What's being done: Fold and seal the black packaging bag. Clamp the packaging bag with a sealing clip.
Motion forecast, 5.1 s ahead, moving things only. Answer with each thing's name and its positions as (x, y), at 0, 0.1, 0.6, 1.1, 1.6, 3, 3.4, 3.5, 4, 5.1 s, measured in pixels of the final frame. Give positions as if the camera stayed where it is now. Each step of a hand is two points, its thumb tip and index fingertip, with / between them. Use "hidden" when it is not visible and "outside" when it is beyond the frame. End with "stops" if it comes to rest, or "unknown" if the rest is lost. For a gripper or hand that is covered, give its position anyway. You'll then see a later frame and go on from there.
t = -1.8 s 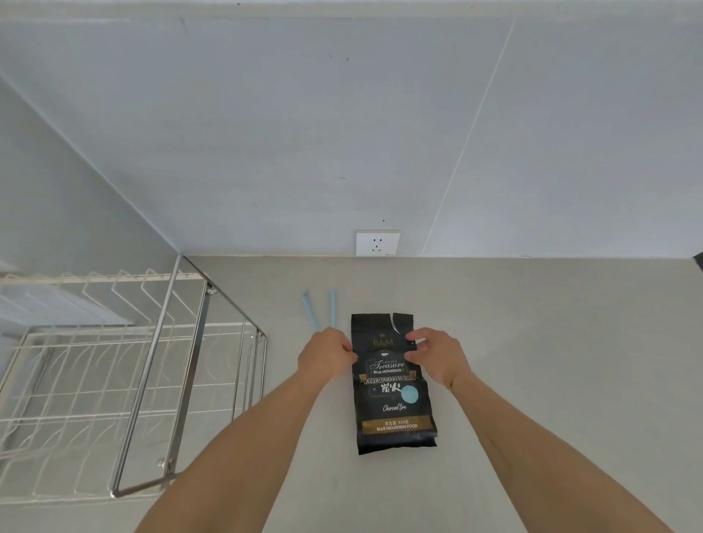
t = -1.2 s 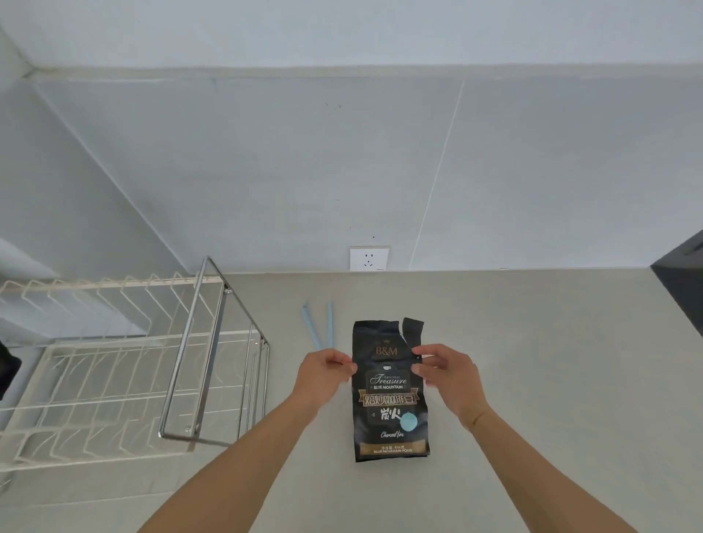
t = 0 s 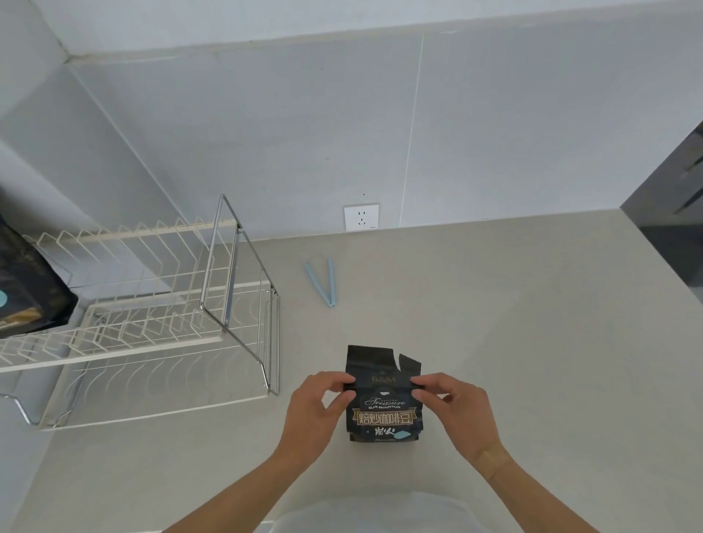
opened black coffee bag: (383, 402) (383, 404) (384, 413) (385, 419) (384, 418) (374, 432) stops
light blue sealing clip: (324, 285) (324, 285) (324, 285) (324, 285) (324, 285) (324, 285) (324, 285) (324, 285) (324, 292) (351, 379)
left hand: (350, 391)/(352, 380) (350, 390)/(353, 380) (381, 392)/(380, 386) (383, 389)/(360, 392) (367, 409)/(355, 400) (336, 413)/(341, 408) (337, 329)/(323, 309) (336, 322)/(323, 300) (340, 316)/(328, 312) (315, 411)/(319, 399)
right hand: (415, 393)/(412, 385) (416, 393)/(411, 387) (392, 398)/(390, 391) (396, 399)/(418, 403) (406, 415)/(409, 406) (387, 433)/(388, 425) (388, 429)/(391, 424) (388, 427)/(391, 422) (385, 427)/(389, 419) (385, 424)/(391, 414)

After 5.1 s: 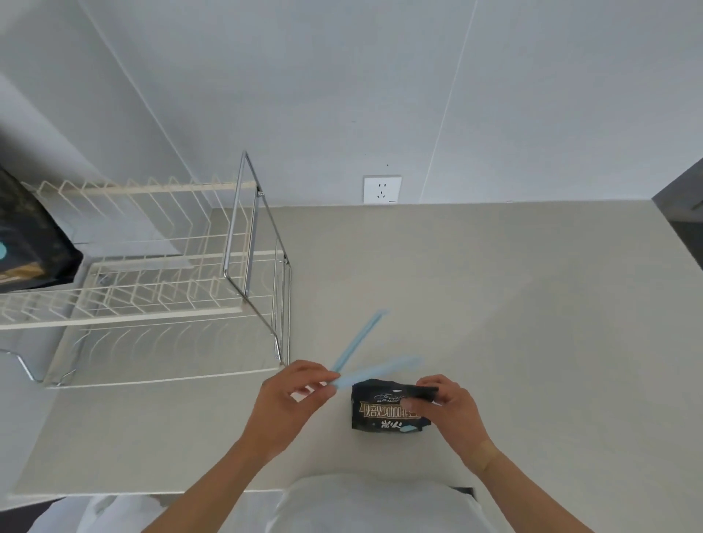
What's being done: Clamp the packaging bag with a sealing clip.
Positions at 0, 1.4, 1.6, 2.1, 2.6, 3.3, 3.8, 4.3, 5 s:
opened black coffee bag: (389, 408) (400, 415) (405, 415) (407, 415) (408, 414) (411, 413) (415, 416) (411, 416) (385, 406)
light blue sealing clip: (366, 357) (410, 398) (418, 399) (420, 400) (420, 397) (427, 396) (444, 400) (434, 407) (388, 396)
left hand: (333, 389)/(339, 377) (394, 410)/(397, 379) (406, 407)/(408, 385) (400, 409)/(404, 391) (400, 408)/(403, 392) (418, 403)/(418, 387) (416, 392)/(416, 395) (405, 393)/(411, 399) (347, 385)/(360, 389)
right hand: (402, 405)/(408, 396) (408, 406)/(411, 392) (403, 408)/(415, 386) (434, 408)/(436, 391) (431, 407)/(435, 395) (421, 406)/(425, 388) (417, 404)/(421, 387) (413, 411)/(420, 398) (390, 388)/(388, 375)

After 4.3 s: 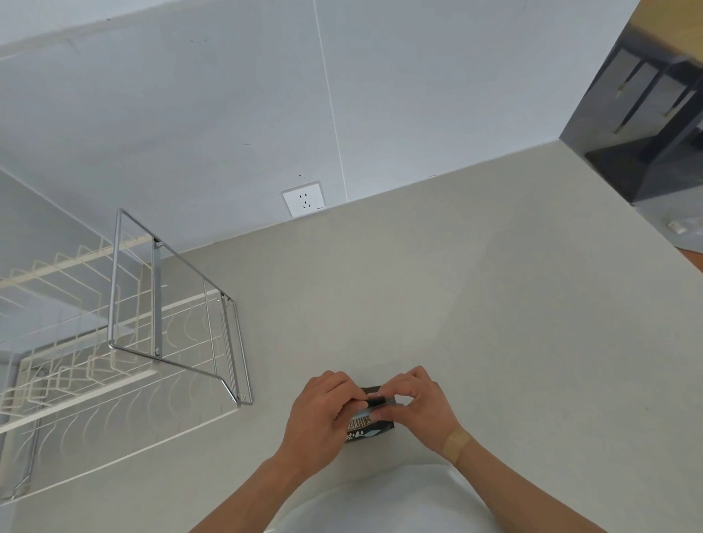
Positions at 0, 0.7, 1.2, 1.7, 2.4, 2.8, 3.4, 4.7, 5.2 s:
opened black coffee bag: (367, 420) (340, 418) (331, 420) (335, 424) (336, 423) (337, 419) (357, 417) (349, 414) (357, 417)
light blue sealing clip: (373, 408) (334, 409) (325, 409) (331, 414) (328, 415) (331, 411) (369, 409) (353, 407) (367, 404)
left hand: (356, 399)/(361, 404) (297, 409)/(313, 409) (316, 408)/(317, 392) (315, 413)/(316, 399) (308, 419)/(307, 411) (313, 415)/(309, 410) (350, 405)/(353, 384) (332, 408)/(334, 395) (353, 400)/(357, 395)
right hand: (369, 413)/(371, 399) (340, 399)/(338, 386) (316, 399)/(312, 397) (323, 402)/(318, 408) (339, 416)/(339, 409) (341, 410)/(340, 407) (389, 417)/(386, 393) (372, 413)/(369, 390) (354, 416)/(353, 394)

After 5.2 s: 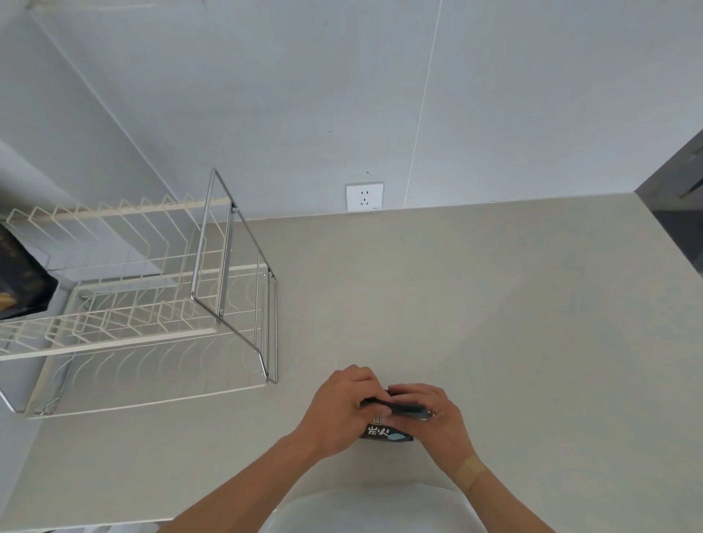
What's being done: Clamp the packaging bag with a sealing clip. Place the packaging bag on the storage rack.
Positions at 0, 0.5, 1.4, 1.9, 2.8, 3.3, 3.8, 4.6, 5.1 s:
opened black coffee bag: (387, 423) (385, 416) (382, 415) (382, 386) (272, 140) outside (6, 208) (88, 263) (59, 267)
light blue sealing clip: (400, 413) (396, 413) (388, 410) (389, 376) (287, 101) outside (7, 184) (95, 247) (66, 252)
left hand: (387, 405)/(391, 402) (385, 414)/(386, 379) (359, 439)/(352, 389) (354, 414)/(349, 364) (212, 231)/(199, 151) outside outside (62, 302)/(63, 249) (6, 231)/(15, 225)
right hand: (383, 421)/(386, 400) (390, 436)/(390, 397) (394, 450)/(399, 402) (395, 422)/(406, 376) (291, 224)/(324, 149) (15, 188)/(61, 122) (38, 253)/(54, 194) (98, 284)/(120, 237) (94, 288)/(122, 244)

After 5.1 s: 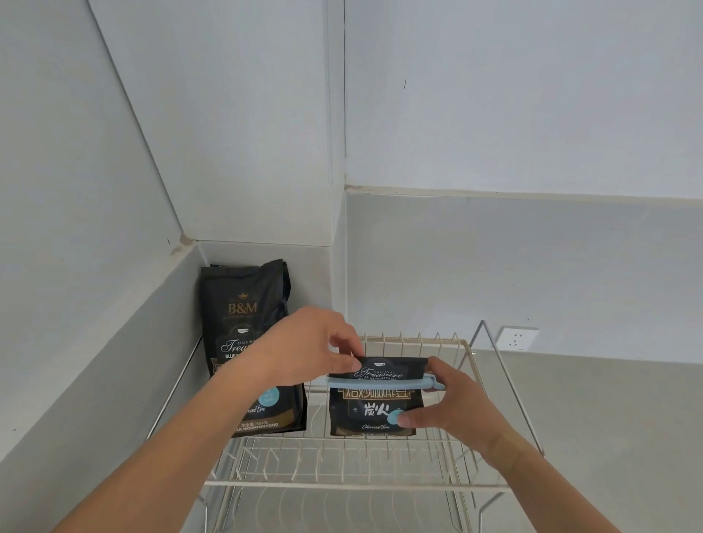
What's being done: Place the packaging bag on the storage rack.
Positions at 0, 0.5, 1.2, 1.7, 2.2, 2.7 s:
opened black coffee bag: (376, 397) (372, 382) (369, 371) stops
light blue sealing clip: (383, 384) (378, 369) (376, 358) (380, 357) (381, 357) (387, 358)
left hand: (360, 362)/(365, 357) (357, 342)/(359, 342) (353, 340)/(354, 333) (354, 340)/(354, 335) (354, 340)/(354, 336) (358, 340)/(359, 331)
right hand: (394, 421)/(405, 377) (390, 403)/(402, 364) (390, 394)/(398, 350) (396, 391)/(402, 349) (395, 395)/(405, 353) (403, 375)/(416, 340)

